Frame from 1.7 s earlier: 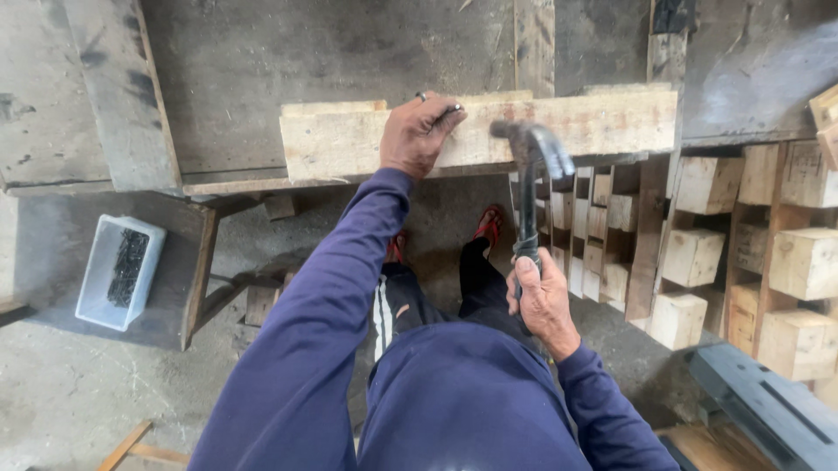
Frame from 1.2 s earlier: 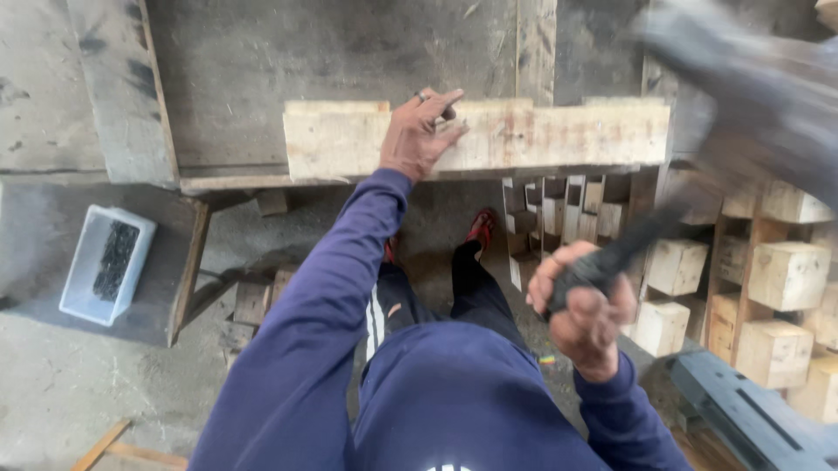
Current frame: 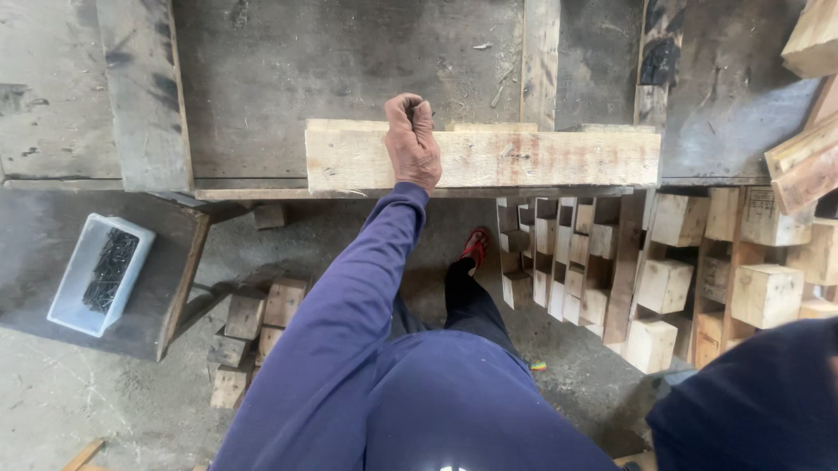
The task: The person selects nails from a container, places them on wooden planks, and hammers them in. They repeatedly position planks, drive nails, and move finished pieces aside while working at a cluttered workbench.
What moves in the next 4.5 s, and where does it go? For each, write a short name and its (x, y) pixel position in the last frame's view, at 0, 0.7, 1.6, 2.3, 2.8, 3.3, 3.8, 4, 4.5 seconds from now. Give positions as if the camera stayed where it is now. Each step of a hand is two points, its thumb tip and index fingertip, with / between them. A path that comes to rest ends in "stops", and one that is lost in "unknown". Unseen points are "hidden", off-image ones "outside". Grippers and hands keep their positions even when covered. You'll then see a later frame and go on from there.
claw hammer with black handle: hidden (572, 201) (597, 49) (604, 65) stops
pale plank with blocks nailed on: (482, 157) (482, 157) (463, 177) (473, 169) (498, 168) outside outside outside outside
handful of dark nails: hidden (422, 117) hidden hidden hidden hidden hidden hidden (538, 108)
left hand: (424, 99)/(420, 101) (429, 101)/(431, 98) (417, 123)/(406, 138) (419, 113)/(410, 124) (393, 173)/(403, 187) (483, 106)/(484, 125) (538, 98)/(531, 115) (535, 105)/(534, 121) (530, 83)/(545, 97)
right hand: outside/(797, 333) (538, 268)/(533, 256) (606, 110)/(622, 89) (503, 162)/(514, 152) (589, 173)/(585, 184) outside outside outside outside

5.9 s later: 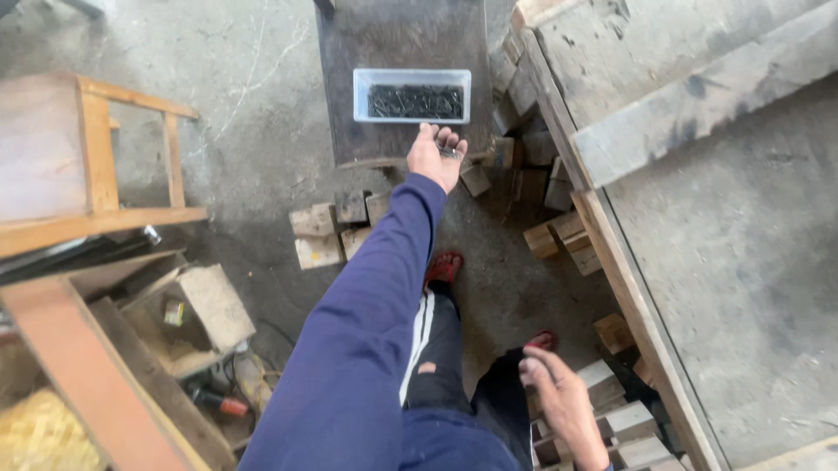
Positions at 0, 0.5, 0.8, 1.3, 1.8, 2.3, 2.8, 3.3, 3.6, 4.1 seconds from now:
wooden block with yellow spot: (318, 250) (318, 250) (318, 250) (318, 250) (315, 262) (317, 297) (387, 289) (654, 265) (670, 265) (674, 260)
whitish wooden block with dark knot: (356, 242) (356, 242) (356, 242) (356, 242) (355, 253) (366, 303) (451, 328) (707, 348) (711, 342) (707, 338)
tan wooden block: hidden (403, 236) (403, 236) (403, 236) (394, 247) (411, 305) (527, 369) (802, 455) (796, 440) (777, 427)
left hand: (420, 104)/(438, 110) (388, 295)/(394, 303) (366, 334)/(365, 335) (314, 266)/(284, 268) (303, 254)/(306, 251) (300, 295)/(303, 290) (356, 286)/(355, 273) (652, 240)/(630, 215) (653, 248)/(620, 202) (623, 329)/(726, 269)
right hand: (529, 362)/(525, 349) (490, 343)/(488, 333) (418, 332)/(416, 329) (404, 247)/(416, 239) (399, 234)/(407, 232) (425, 306)/(434, 298) (543, 396)/(552, 382) (794, 453)/(764, 453) (804, 450)/(770, 436) (688, 421)/(799, 411)

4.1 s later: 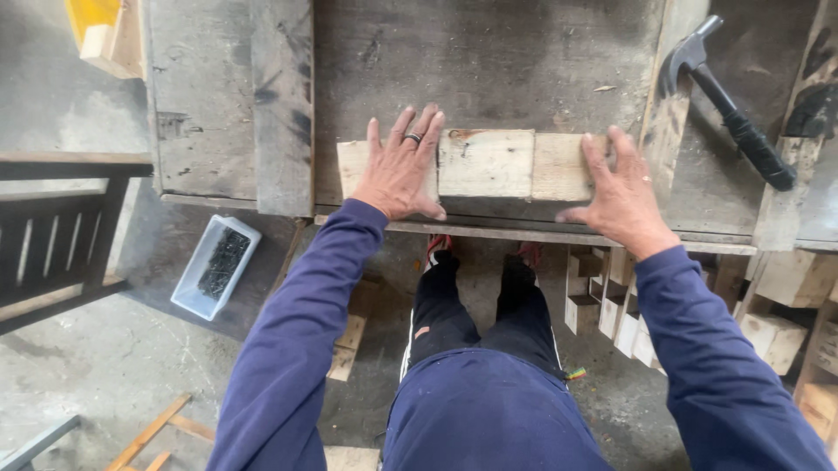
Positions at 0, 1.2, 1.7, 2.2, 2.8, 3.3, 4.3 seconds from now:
wooden block with yellow spot: (384, 170) (409, 195) (409, 195) (405, 183) (415, 193) (419, 190) (439, 171)
whitish wooden block with dark knot: (486, 164) (598, 215) (606, 213) stops
tan wooden block: (576, 166) (751, 221) stops
left hand: (442, 225)/(434, 115) (584, 259)/(615, 180) (588, 265)/(615, 173) (400, 226)/(401, 136) (411, 224)/(429, 147) (412, 184)/(416, 151) (399, 172)/(461, 134)
right hand: (555, 215)/(589, 127) (720, 251)/(763, 186) (755, 253)/(759, 185) (620, 304)/(640, 270) (553, 306)/(560, 279) (533, 298)/(533, 274) (520, 320)/(519, 296)

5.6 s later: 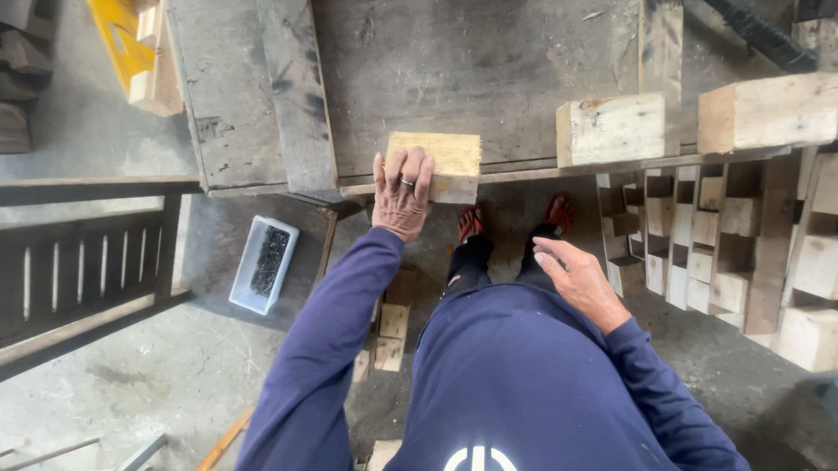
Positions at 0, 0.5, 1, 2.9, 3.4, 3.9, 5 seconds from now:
wooden block with yellow spot: (435, 166) (441, 150) (447, 145) (439, 147) stops
left hand: (423, 190)/(433, 147) (429, 185)/(439, 112) (433, 186)/(433, 115) unknown
right hand: (541, 259)/(538, 241) (539, 260)/(537, 241) (539, 273)/(538, 255) (632, 360)/(625, 346) (635, 315)/(631, 303) (690, 280)/(681, 269) outside

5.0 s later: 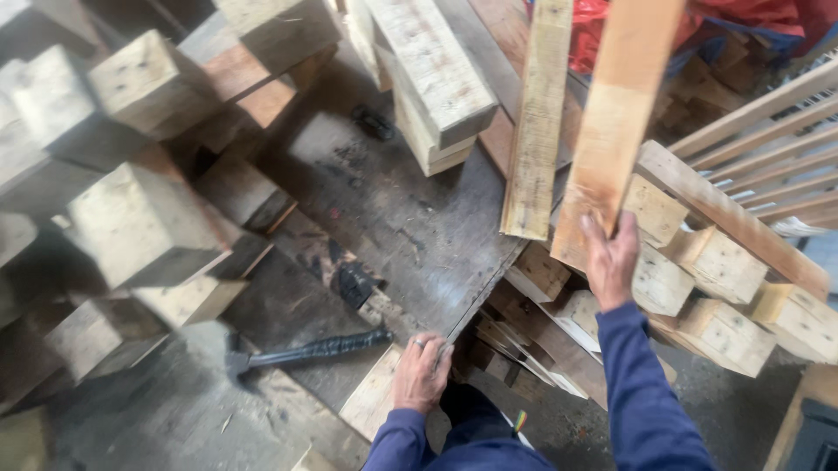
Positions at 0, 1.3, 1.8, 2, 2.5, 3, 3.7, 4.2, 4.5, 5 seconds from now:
reddish plank with dark knot: (621, 111) outside outside outside outside outside outside outside outside outside
pair of yellowish planks: (538, 115) (538, 115) (538, 115) (538, 115) (541, 117) (563, 119) (345, 209) (203, 197) (42, 333) (29, 325)
left hand: (451, 348)/(443, 338) outside outside outside outside/(166, 421) outside outside outside outside outside
right hand: (588, 214)/(599, 206) (388, 367)/(377, 341) (401, 368)/(394, 333) (404, 368)/(401, 337) (528, 200)/(536, 198) (560, 209)/(549, 195) (277, 291)/(293, 259) (137, 427)/(138, 388) outside outside/(100, 437)

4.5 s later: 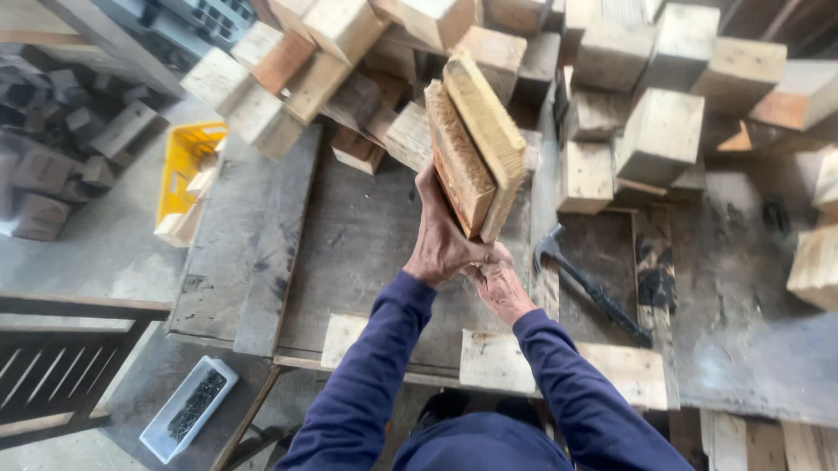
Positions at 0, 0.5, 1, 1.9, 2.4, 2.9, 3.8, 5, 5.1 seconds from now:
reddish plank with dark knot: (457, 167) (443, 145) (478, 180) (624, 266) (775, 308) outside (558, 361) (494, 369) (495, 375)
pair of yellowish planks: (490, 144) (479, 134) (515, 156) (740, 282) outside outside outside (779, 396) (779, 396)
left hand: (508, 263)/(439, 155) (484, 227)/(442, 140) (506, 254)/(464, 142) (631, 331)/(640, 226) outside outside (637, 403)/(622, 312) (480, 399)/(484, 343) (481, 405)/(483, 349)
right hand: (457, 262)/(458, 243) (447, 272)/(474, 223) (450, 263)/(458, 212) (539, 301)/(541, 276) (741, 376)/outside outside (788, 389)/(765, 386) (652, 410)/(653, 400) (653, 408)/(653, 399)

